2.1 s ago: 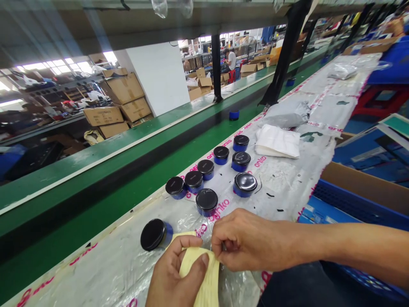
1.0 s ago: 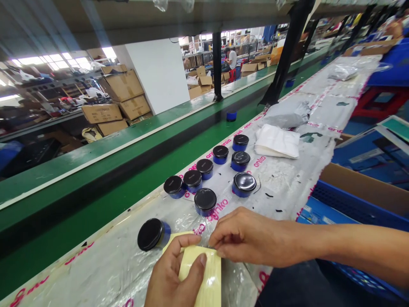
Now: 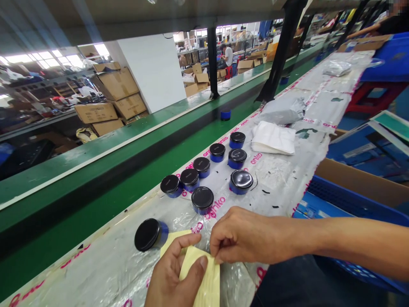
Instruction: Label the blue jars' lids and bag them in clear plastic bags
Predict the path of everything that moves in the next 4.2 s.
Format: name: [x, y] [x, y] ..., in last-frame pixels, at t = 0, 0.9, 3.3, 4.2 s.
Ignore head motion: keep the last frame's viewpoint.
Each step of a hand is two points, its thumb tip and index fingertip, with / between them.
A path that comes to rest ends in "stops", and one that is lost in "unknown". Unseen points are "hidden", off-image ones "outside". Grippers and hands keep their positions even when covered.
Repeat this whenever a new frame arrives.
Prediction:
yellow label backing sheet: [202, 275] [203, 275] [179, 269] [179, 269]
clear film label: hidden hidden [173, 252] [139, 233]
right hand: [220, 261]/[213, 264] [226, 261]/[225, 273] [179, 247]/[180, 248] [159, 225]/[156, 232]

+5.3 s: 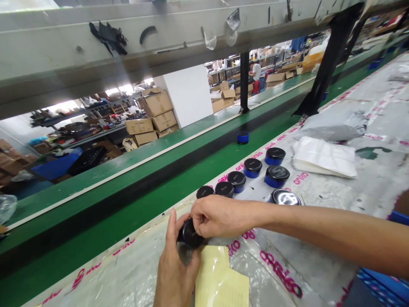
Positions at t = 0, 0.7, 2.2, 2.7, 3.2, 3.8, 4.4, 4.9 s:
blue jar with black lid: [190, 234] [192, 233] [203, 219] stops
blue jar with black lid: [243, 138] [243, 138] [243, 138] [243, 138] [243, 138] [255, 121] [324, 148] [328, 167]
clear film label: [192, 231] [194, 232] hidden hidden hidden [309, 145] [270, 163] [275, 179]
right hand: [205, 231]/[204, 237] [206, 230]/[204, 236] [200, 200]/[195, 198] [207, 205]/[208, 206] [262, 163]/[260, 166] [316, 146]/[315, 151] [282, 163]/[282, 163] [287, 182]/[288, 181]

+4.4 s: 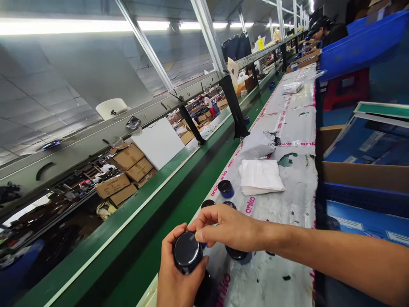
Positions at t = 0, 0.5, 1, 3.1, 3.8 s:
blue jar with black lid: [188, 252] [197, 264] [200, 263] [218, 217] [214, 250]
clear film label: [189, 244] [196, 261] [203, 263] hidden hidden
left hand: [204, 249]/[183, 230] [210, 273]/[190, 243] [211, 272]/[194, 243] unknown
right hand: [198, 240]/[201, 237] [207, 260]/[209, 257] [211, 264]/[214, 262] [214, 234]/[209, 208] [204, 247]/[209, 239]

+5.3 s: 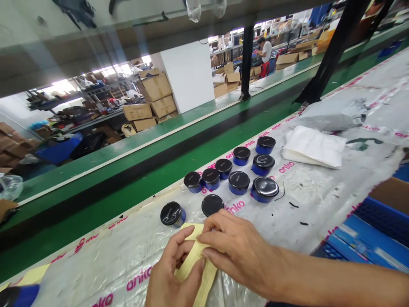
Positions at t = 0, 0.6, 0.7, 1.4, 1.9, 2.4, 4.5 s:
yellow label backing sheet: [197, 263] [199, 257] [199, 255] [202, 253] [217, 248] stops
clear film label: hidden hidden hidden [207, 239] [218, 202] [219, 205] [216, 207]
right hand: [207, 250]/[203, 252] [205, 251]/[205, 257] [205, 251]/[204, 257] [216, 244]/[210, 243] [229, 201]/[228, 203] [230, 204]/[229, 209] [220, 210]/[224, 208]

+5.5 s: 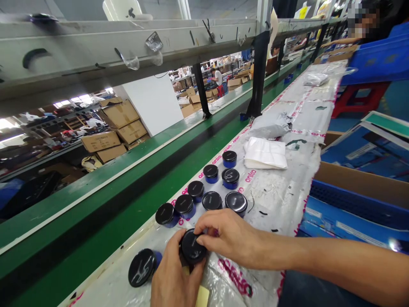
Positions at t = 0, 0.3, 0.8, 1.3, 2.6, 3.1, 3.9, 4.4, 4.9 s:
blue jar with black lid: [193, 247] [193, 248] [195, 249] [198, 252] [200, 251] stops
clear film label: [194, 245] [193, 246] [195, 248] [198, 249] stops
left hand: [197, 249]/[186, 232] [196, 252]/[186, 234] [196, 253]/[188, 235] [196, 255]/[190, 235] [197, 257]/[194, 235] stops
right hand: [202, 240]/[195, 239] [200, 245]/[193, 246] [204, 247]/[196, 241] [207, 243]/[200, 242] [211, 244]/[205, 246] [214, 246]/[210, 251] [214, 252]/[213, 259] [214, 252]/[212, 261] [213, 249]/[210, 257]

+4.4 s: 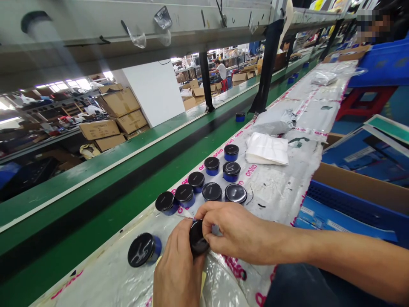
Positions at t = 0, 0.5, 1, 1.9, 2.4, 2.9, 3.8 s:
left hand: [195, 244]/[194, 221] [196, 244]/[194, 221] [195, 243]/[195, 221] [195, 243]/[190, 221] [196, 241]/[183, 213] [195, 242]/[186, 211] [194, 241]/[187, 212]

